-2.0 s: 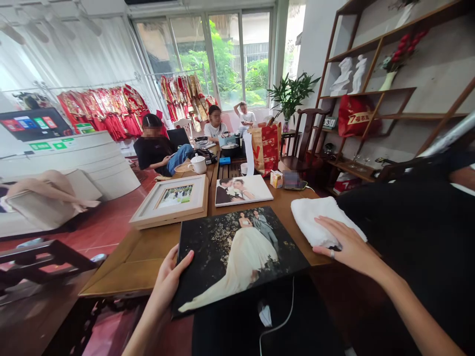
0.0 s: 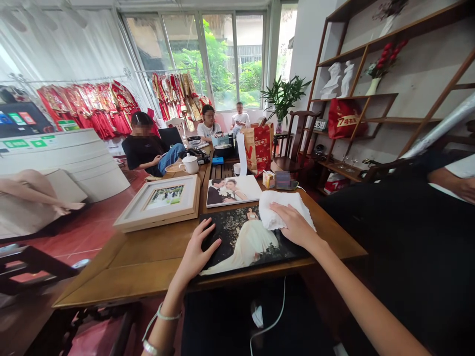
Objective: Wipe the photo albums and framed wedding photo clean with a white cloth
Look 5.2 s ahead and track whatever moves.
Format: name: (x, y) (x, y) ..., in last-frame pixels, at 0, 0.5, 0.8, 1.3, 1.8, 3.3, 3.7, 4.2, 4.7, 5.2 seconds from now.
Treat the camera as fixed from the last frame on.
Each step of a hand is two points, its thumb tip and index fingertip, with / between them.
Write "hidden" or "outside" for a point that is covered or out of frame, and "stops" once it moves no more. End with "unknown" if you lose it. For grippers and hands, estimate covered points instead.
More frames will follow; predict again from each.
black wedding photo album: (247, 238) (247, 238) (248, 239) (246, 238) (245, 237) (247, 238) (244, 240) (232, 242) (222, 245) (241, 241)
white folded cloth: (284, 212) (286, 239) (283, 231) (270, 211) (275, 233) (273, 202) (277, 229) (262, 227) (253, 225) (276, 232)
right hand: (287, 228)/(266, 209) (296, 262)/(268, 245) (291, 251)/(271, 233) (275, 231)/(258, 212) (289, 258)/(261, 236) (273, 217)/(261, 202) (284, 259)/(259, 230) (269, 252)/(246, 228) (250, 250)/(235, 225) (284, 261)/(258, 232)

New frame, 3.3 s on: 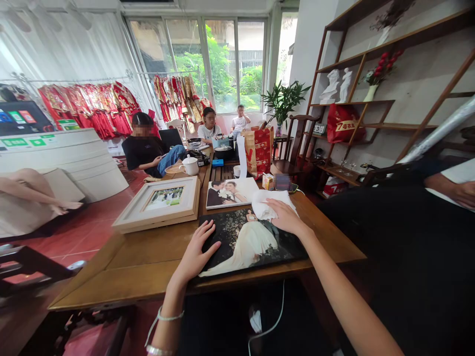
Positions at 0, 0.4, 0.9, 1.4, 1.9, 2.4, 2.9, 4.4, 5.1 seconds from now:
black wedding photo album: (247, 240) (244, 242) (232, 245) (222, 248) (241, 243) (245, 245) (245, 239) (254, 240) (241, 245)
white folded cloth: (272, 205) (277, 232) (262, 230) (253, 228) (276, 235) (253, 214) (253, 249) (235, 230) (266, 230)
right hand: (273, 219)/(261, 204) (284, 262)/(259, 232) (269, 255)/(246, 230) (250, 253)/(236, 227) (283, 264)/(258, 234) (248, 234)/(237, 214) (266, 277)/(237, 253) (232, 255)/(219, 233) (277, 255)/(252, 233)

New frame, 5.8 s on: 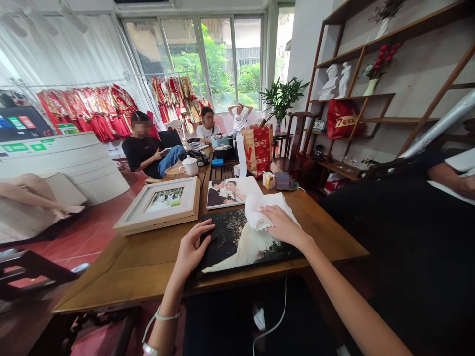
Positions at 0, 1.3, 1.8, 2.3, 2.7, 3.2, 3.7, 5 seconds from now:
white folded cloth: (268, 211) (268, 218) (274, 231) (270, 202) (278, 235) (273, 226) (264, 209) (258, 218)
right hand: (270, 226)/(256, 212) (276, 241)/(254, 221) (289, 254)/(261, 236) (273, 217)/(260, 204) (290, 261)/(261, 236) (286, 249)/(260, 229) (267, 228)/(251, 210) (261, 241)/(242, 219)

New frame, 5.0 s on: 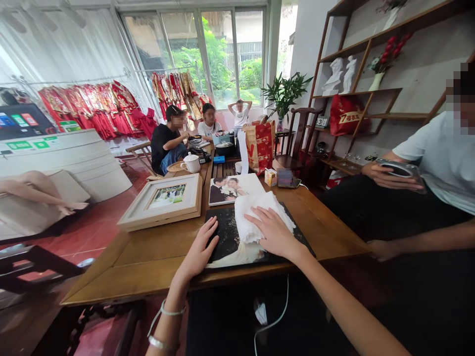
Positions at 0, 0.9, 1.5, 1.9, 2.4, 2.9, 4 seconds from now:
white folded cloth: (260, 215) (268, 212) (268, 245) (269, 242) (255, 205) (258, 249) (245, 231)
right hand: (263, 238)/(245, 216) (273, 232)/(253, 213) (286, 279)/(250, 249) (283, 273)/(251, 244) (251, 222)/(239, 205) (273, 282)/(240, 252) (248, 260)/(228, 235)

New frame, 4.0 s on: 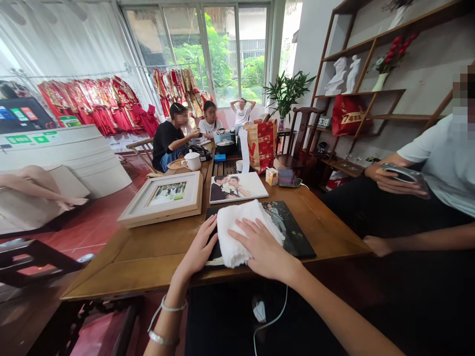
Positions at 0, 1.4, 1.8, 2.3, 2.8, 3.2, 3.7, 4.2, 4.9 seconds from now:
white folded cloth: (246, 229) (244, 259) (260, 250) (248, 209) (253, 255) (267, 221) (264, 218) (273, 232) (267, 212)
right hand: (248, 258)/(229, 233) (240, 299)/(223, 259) (272, 282)/(241, 252) (246, 226)/(233, 209) (271, 290)/(235, 259) (274, 246)/(251, 223) (269, 242)/(249, 220) (290, 259)/(257, 236) (274, 234)/(254, 214)

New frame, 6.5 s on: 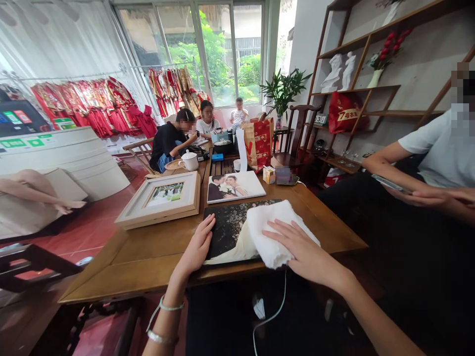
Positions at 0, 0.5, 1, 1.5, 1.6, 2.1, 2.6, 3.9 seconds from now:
white folded cloth: (279, 231) (275, 217) (270, 200) (286, 233) (288, 238) (274, 210) (267, 201) (258, 213)
right hand: (297, 260)/(263, 234) (293, 239)/(264, 221) (277, 216)/(260, 204) (302, 259)/(270, 236) (305, 264)/(271, 240) (287, 231)/(261, 213) (273, 219)/(255, 205) (262, 235)/(243, 214)

